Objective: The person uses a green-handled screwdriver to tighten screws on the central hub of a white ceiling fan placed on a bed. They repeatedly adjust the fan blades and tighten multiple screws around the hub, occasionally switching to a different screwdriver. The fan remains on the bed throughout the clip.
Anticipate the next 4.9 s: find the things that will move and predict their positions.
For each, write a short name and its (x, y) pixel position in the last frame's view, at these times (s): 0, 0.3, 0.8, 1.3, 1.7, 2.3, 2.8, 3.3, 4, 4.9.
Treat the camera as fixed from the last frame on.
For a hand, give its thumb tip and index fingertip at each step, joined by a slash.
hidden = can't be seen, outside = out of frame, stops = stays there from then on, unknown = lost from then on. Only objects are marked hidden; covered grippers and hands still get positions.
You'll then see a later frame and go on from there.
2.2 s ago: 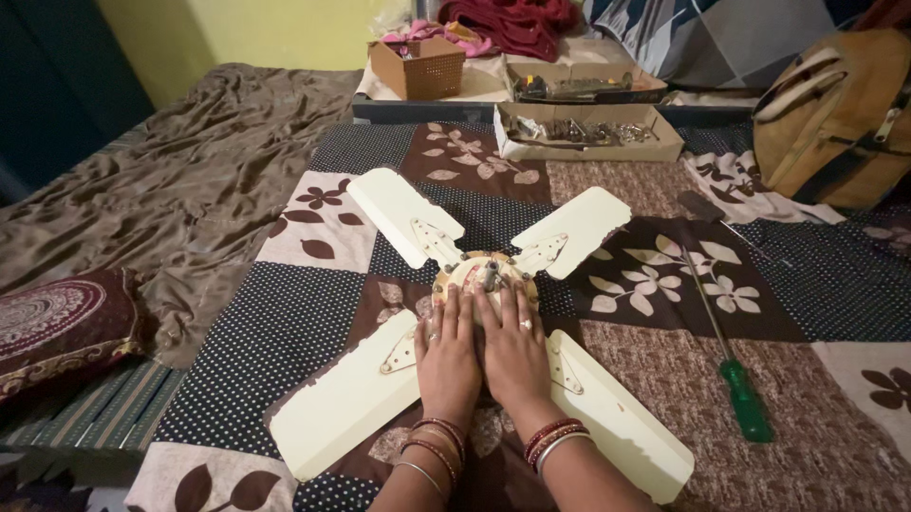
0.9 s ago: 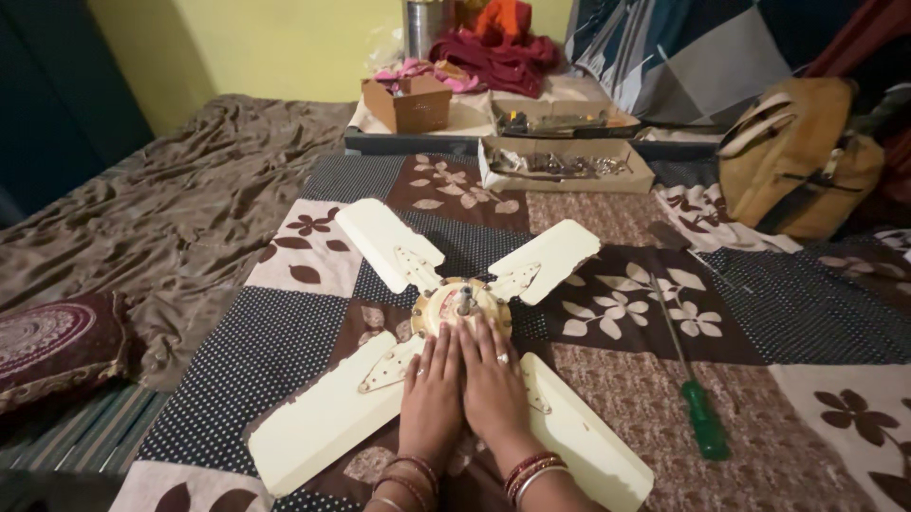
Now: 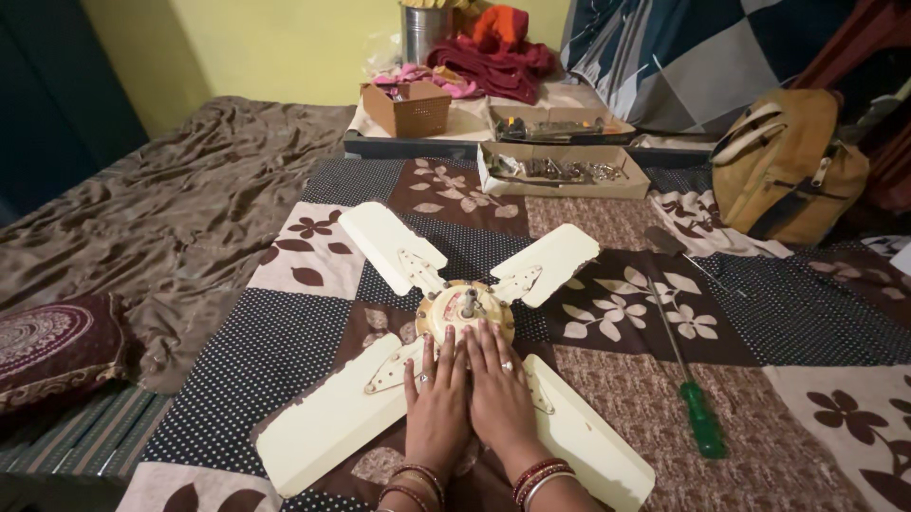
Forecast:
green-handled screwdriver: (686, 374) (686, 374) (686, 374) (686, 374) (686, 374) (679, 355) (648, 376) (627, 367) stops
small hammer with thin metal handle: (679, 252) (679, 252) (679, 252) (679, 252) (679, 252) (679, 252) (679, 252) (679, 252) (676, 252) (657, 299)
left hand: (465, 389)/(460, 337) (464, 389)/(458, 341) (466, 390)/(462, 341) (491, 400)/(483, 349) (504, 401)/(504, 358) (591, 436)/(594, 401) (641, 404)/(643, 349) (648, 399)/(630, 353) (649, 405)/(630, 354) (657, 401)/(638, 360)
right hand: (479, 372)/(472, 326) (478, 372)/(472, 327) (476, 375)/(474, 329) (490, 375)/(489, 346) (520, 385)/(524, 347) (634, 371)/(664, 347) (659, 400)/(662, 343) (666, 312)/(672, 299) (705, 285)/(703, 284) (670, 334)/(663, 334)

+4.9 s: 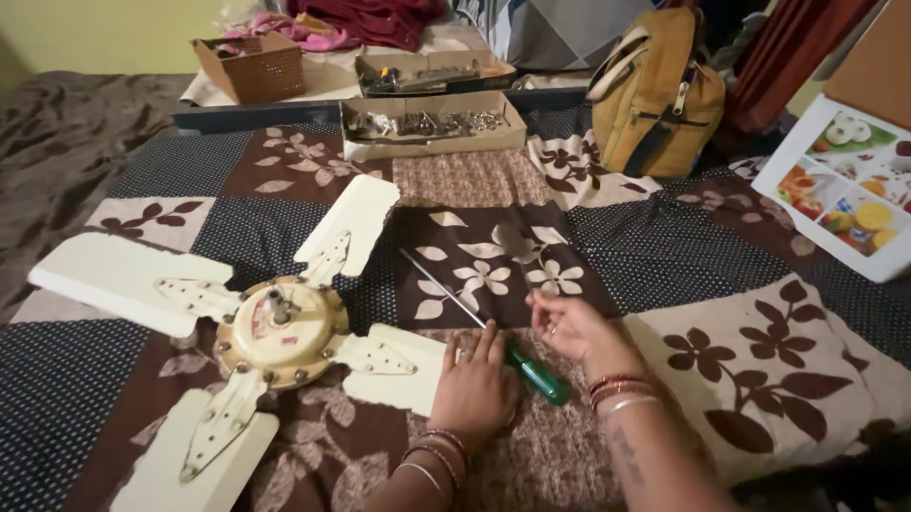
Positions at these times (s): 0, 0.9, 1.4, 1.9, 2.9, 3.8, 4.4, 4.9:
green-handled screwdriver: (495, 337) (495, 337) (502, 341) (519, 357) (445, 274) (348, 251) (312, 254) (284, 257)
small hammer with thin metal handle: (520, 260) (490, 282) stops
left hand: (512, 372)/(496, 330) (491, 383)/(478, 349) (486, 406)/(467, 365) (468, 455)/(457, 412) (303, 472)/(230, 402) (306, 429)/(268, 369) (304, 437)/(270, 380) (304, 433)/(275, 380)
right hand: (539, 294)/(534, 294) (510, 340)/(499, 340) (507, 354)/(508, 344) (533, 366)/(529, 380) (406, 297)/(413, 289) (338, 288)/(351, 282) (313, 288)/(335, 286) (294, 279)/(316, 284)

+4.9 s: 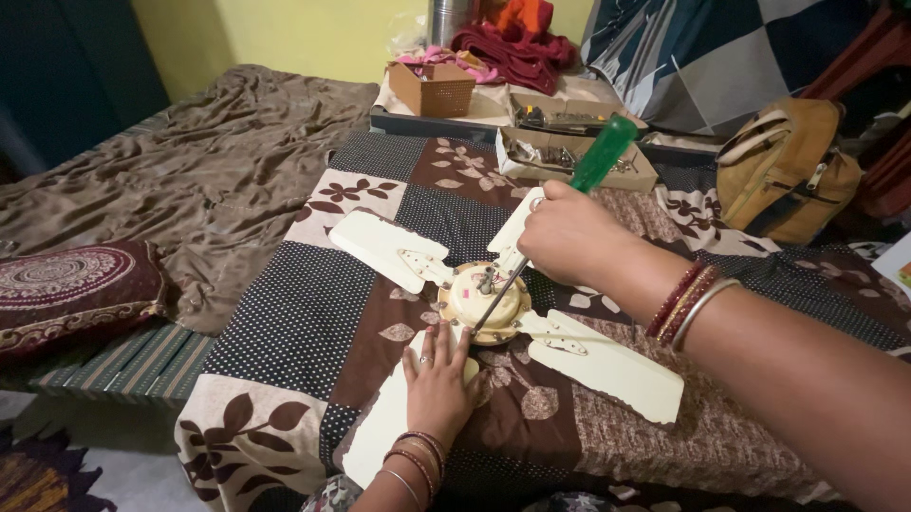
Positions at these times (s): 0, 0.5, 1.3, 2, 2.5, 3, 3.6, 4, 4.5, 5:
green-handled screwdriver: (552, 230) (537, 227) (527, 215) (529, 208) (520, 225) (495, 223) (480, 199) (490, 202) (509, 203) (509, 207)
left hand: (486, 369)/(466, 325) (486, 370)/(465, 324) (477, 321)/(482, 311) (477, 330)/(485, 318) (469, 340)/(466, 329) stops
right hand: (544, 248)/(555, 255) (532, 247)/(538, 256) (508, 250)/(520, 260) (529, 121)/(539, 121) (536, 114)/(549, 123) (493, 107)/(505, 121) (432, 119)/(447, 135) (466, 122)/(483, 109) (492, 133)/(500, 112) (517, 141)/(501, 128)

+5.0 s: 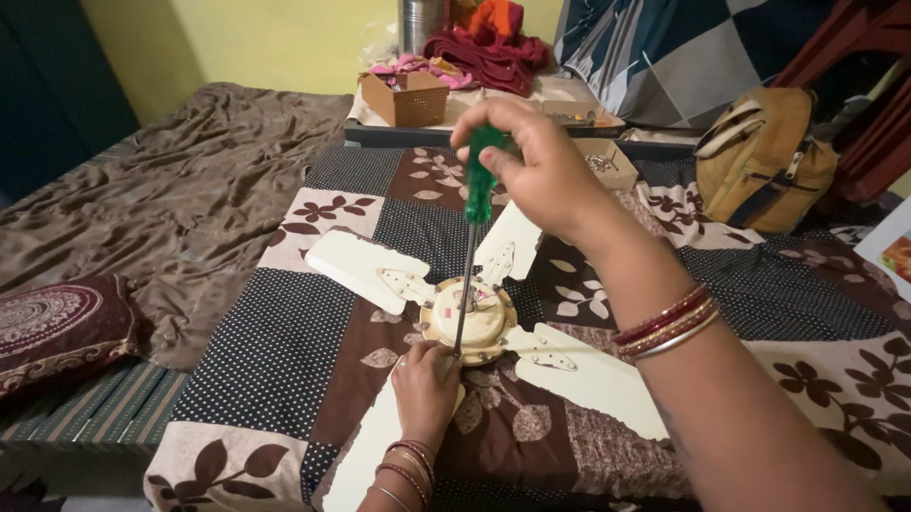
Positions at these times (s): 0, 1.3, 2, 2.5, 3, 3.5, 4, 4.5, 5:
green-handled screwdriver: (474, 235) (481, 234) (491, 232) (645, 284) (634, 368) stops
left hand: (458, 362)/(449, 353) (458, 363)/(450, 354) (459, 362)/(450, 354) (452, 358)/(449, 348) (449, 360)/(447, 353) (441, 374)/(438, 352) stops
right hand: (480, 159)/(461, 147) (456, 166)/(483, 139) (474, 159)/(504, 120) (743, 276)/(740, 271) (706, 363)/(719, 354) (449, 354)/(456, 352) (457, 354)/(453, 353) (457, 351)/(456, 351) (468, 348)/(466, 349)

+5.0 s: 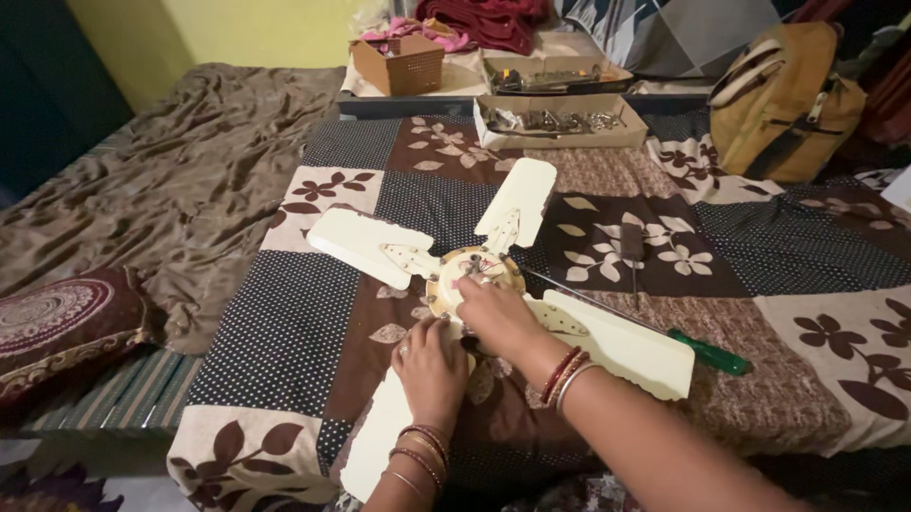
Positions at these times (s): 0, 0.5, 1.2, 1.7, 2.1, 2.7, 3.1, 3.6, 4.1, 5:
left hand: (456, 343)/(442, 321) (456, 345)/(453, 327) (455, 344)/(452, 326) (454, 343)/(453, 327) (457, 346)/(456, 328) (458, 344)/(445, 317) (455, 343)/(438, 317) (456, 342)/(439, 319) (456, 343)/(456, 329) (435, 342)/(446, 330)
right hand: (475, 316)/(473, 318) (471, 320)/(466, 316) (468, 321)/(464, 318) (470, 321)/(469, 319) (465, 324)/(470, 320) (467, 322)/(475, 320) (471, 323)/(474, 319) (476, 320)/(466, 317) (476, 323)/(471, 321) (480, 338)/(478, 329)

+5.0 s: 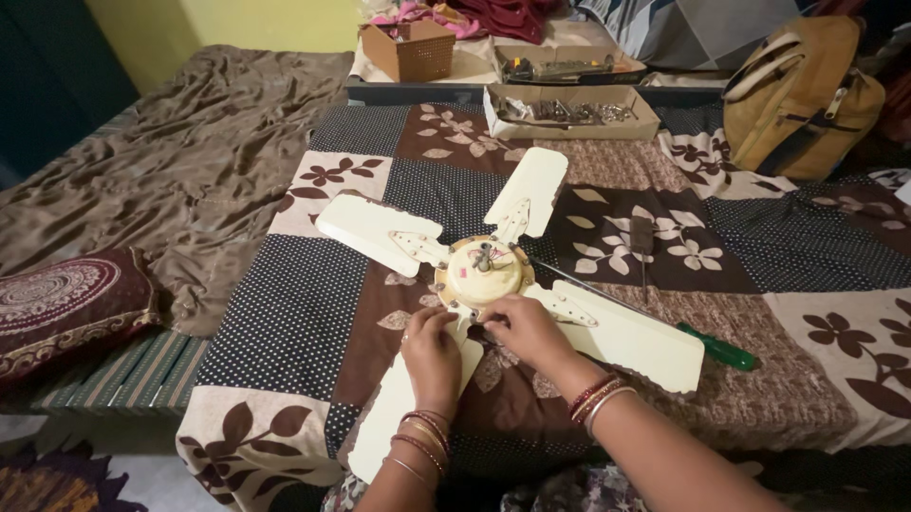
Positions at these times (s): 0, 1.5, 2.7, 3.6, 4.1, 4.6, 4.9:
small metal screw: (481, 321) hidden (413, 287) (373, 309) stops
left hand: (441, 329)/(452, 317) (420, 370)/(426, 298) (427, 364)/(419, 310) (440, 363)/(423, 325) (432, 364)/(424, 316) (460, 351)/(425, 305) (496, 362)/(479, 316)
right hand: (486, 326)/(484, 317) (436, 357)/(451, 332) (418, 286)/(420, 279) (382, 276)/(369, 279) (593, 264)/(588, 260) (653, 293)/(646, 287) (631, 301)/(628, 295)

